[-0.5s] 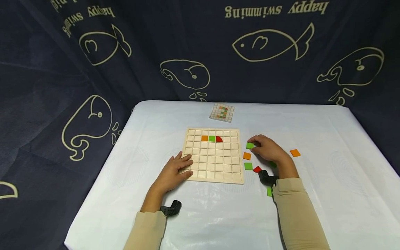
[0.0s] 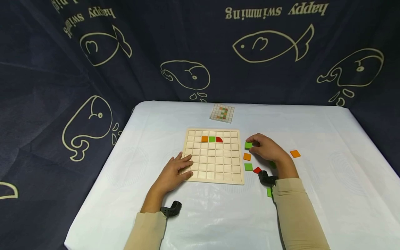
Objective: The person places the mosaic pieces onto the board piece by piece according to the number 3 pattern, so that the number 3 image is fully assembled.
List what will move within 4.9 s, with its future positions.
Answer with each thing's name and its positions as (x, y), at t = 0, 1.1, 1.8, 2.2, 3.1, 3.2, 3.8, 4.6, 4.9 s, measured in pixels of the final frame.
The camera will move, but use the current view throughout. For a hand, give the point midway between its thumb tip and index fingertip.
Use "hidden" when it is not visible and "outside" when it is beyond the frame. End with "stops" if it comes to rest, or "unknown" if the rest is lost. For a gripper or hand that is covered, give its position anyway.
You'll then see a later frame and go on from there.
green square tile: (249, 146) (226, 143) (220, 145) stops
right hand: (250, 147) (226, 144) (220, 145) (219, 146) (225, 144) (229, 144) (248, 151) (251, 155) (252, 157)

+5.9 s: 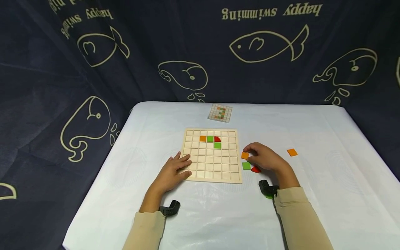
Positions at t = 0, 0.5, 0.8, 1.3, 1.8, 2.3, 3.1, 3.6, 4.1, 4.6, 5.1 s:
orange square tile: (245, 156) (245, 155) (244, 155) (244, 154) (245, 155) (242, 150) (222, 148) (218, 151) stops
right hand: (247, 156) (247, 156) (247, 156) (246, 155) (246, 155) (243, 151) (222, 149) (218, 152) (218, 153) (219, 153) (231, 149)

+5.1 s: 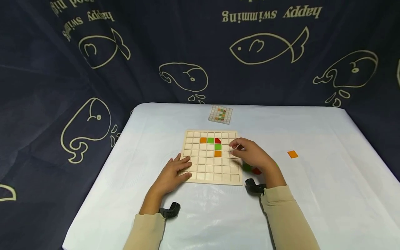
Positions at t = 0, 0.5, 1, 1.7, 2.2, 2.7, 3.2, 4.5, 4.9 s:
green square tile: (247, 167) (247, 167) (247, 167) (246, 165) (247, 165) (247, 165) (247, 164) (221, 152) (213, 150)
right hand: (231, 151) (249, 158) (250, 162) (248, 167) (247, 166) (248, 166) (248, 165) (221, 153) (213, 152)

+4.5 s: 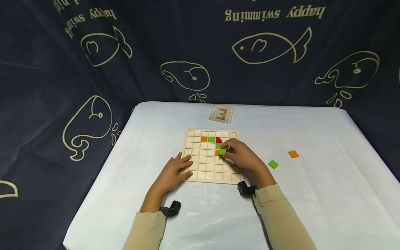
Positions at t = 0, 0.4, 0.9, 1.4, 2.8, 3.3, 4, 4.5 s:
green square tile: (223, 151) (214, 149) (212, 151) stops
right hand: (222, 152) (214, 151) (211, 152) (210, 153) (219, 149) (253, 149) (275, 159) (274, 165)

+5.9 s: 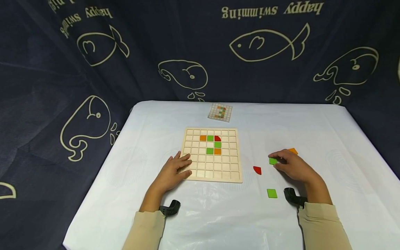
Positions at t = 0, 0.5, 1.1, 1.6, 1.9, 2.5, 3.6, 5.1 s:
green square tile: (273, 161) (273, 160) (265, 155) (250, 151) (240, 149) (222, 153) (218, 158) (218, 159)
right hand: (274, 162) (274, 161) (265, 156) (250, 152) (240, 151) (222, 154) (216, 160) (277, 143)

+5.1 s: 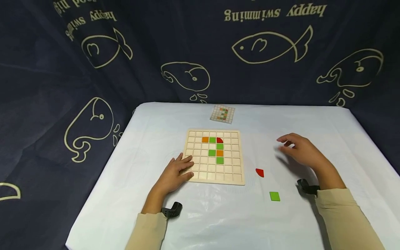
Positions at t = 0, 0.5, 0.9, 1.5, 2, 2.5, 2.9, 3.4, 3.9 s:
orange square tile: (296, 154) (296, 154) (295, 154) (295, 155) (296, 155) (295, 154) (295, 154) (294, 154) (288, 149)
right hand: (280, 145) (297, 148) (294, 152) (295, 154) (295, 155) (296, 155) (296, 155) (296, 154) (288, 149)

